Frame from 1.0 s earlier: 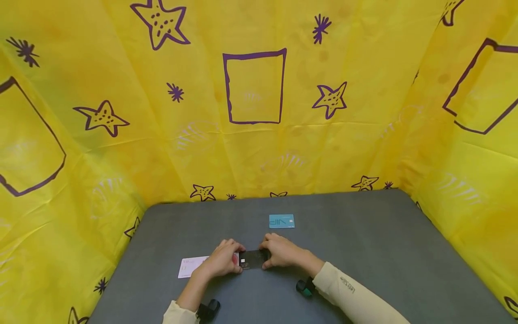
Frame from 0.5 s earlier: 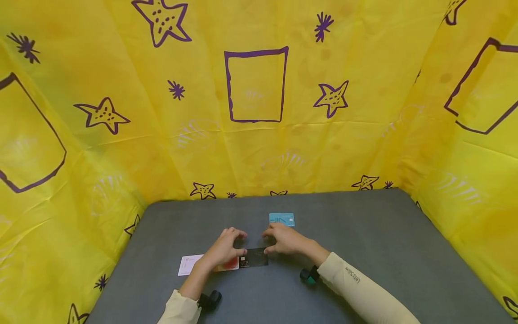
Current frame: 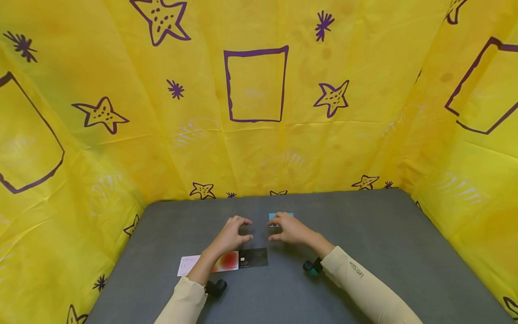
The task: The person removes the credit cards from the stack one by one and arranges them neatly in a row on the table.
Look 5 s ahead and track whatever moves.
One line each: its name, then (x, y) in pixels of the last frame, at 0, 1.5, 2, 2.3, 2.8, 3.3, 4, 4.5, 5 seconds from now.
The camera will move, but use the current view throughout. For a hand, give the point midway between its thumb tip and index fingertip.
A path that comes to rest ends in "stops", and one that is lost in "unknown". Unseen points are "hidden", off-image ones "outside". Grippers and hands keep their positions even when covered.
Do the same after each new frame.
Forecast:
left hand: (249, 233) (270, 220) stops
right hand: (265, 235) (284, 220) stops

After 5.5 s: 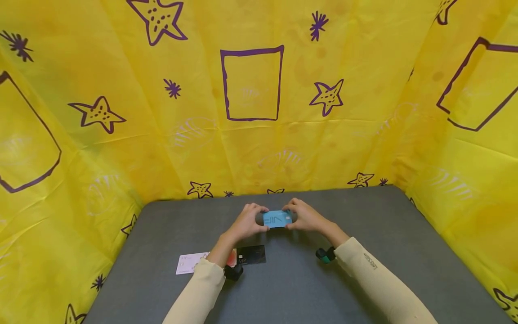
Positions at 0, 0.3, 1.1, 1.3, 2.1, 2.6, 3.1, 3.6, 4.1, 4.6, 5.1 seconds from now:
teal VIP card: (278, 219) (277, 221) (277, 231) (278, 235) (279, 244) (279, 249) stops
left hand: (266, 222) (266, 224) (266, 234) (266, 238) (268, 249) (269, 255) (268, 257) (267, 257) (264, 244) (265, 229) (267, 223)
right hand: (281, 221) (281, 223) (281, 233) (281, 237) (282, 247) (282, 252) (283, 255) (282, 253) (283, 245) (285, 231) (284, 224)

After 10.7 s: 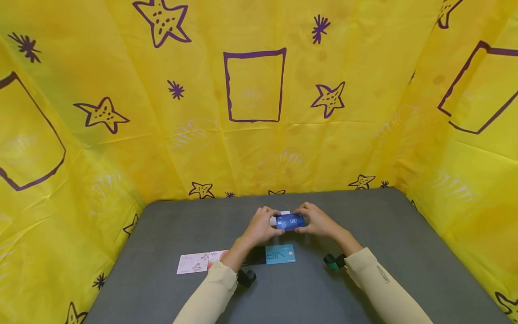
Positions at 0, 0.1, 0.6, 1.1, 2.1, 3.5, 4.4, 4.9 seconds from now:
dark blue credit card: (291, 221) (291, 222) (295, 229) (301, 236) (307, 249) stops
left hand: (280, 224) (280, 225) (286, 232) (291, 240) (297, 254) (285, 240) (270, 220) (270, 220)
right hand: (292, 224) (293, 225) (297, 232) (303, 238) (310, 252) (304, 237) (288, 220) (283, 220)

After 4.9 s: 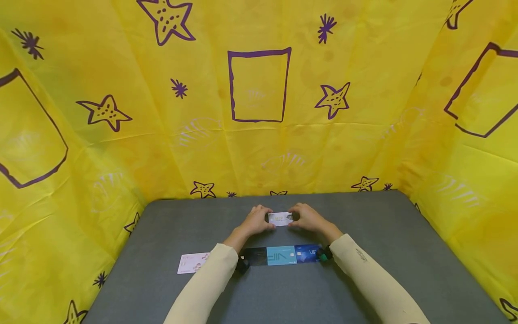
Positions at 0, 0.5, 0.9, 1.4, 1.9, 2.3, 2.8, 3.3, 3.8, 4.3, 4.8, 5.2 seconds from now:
white patterned credit card: (280, 219) (279, 219) (279, 219) (279, 220) (280, 221) (280, 221) (281, 218) (285, 218) (293, 219) (299, 223) (305, 225) (310, 228)
left hand: (272, 221) (271, 221) (272, 221) (273, 223) (272, 224) (272, 224) (272, 222) (276, 221) (283, 223) (289, 225) (295, 228) (300, 231)
right hand: (285, 221) (283, 221) (284, 222) (283, 222) (283, 223) (284, 222) (284, 221) (287, 220) (294, 223) (301, 225) (306, 227) (312, 231)

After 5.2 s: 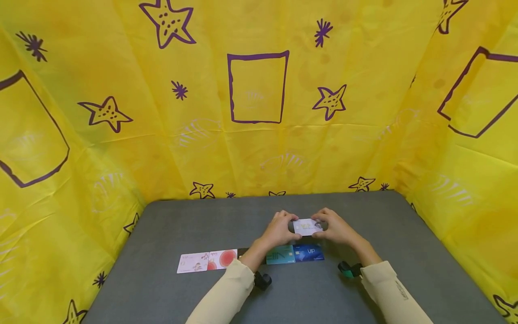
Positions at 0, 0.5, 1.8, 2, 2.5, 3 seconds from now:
white patterned credit card: (308, 227) (316, 233) (332, 244) (334, 246) (336, 249) (335, 250)
left hand: (298, 231) (305, 237) (322, 248) (324, 250) stops
right hand: (310, 230) (318, 236) (335, 247) (337, 249) (338, 252) (337, 254)

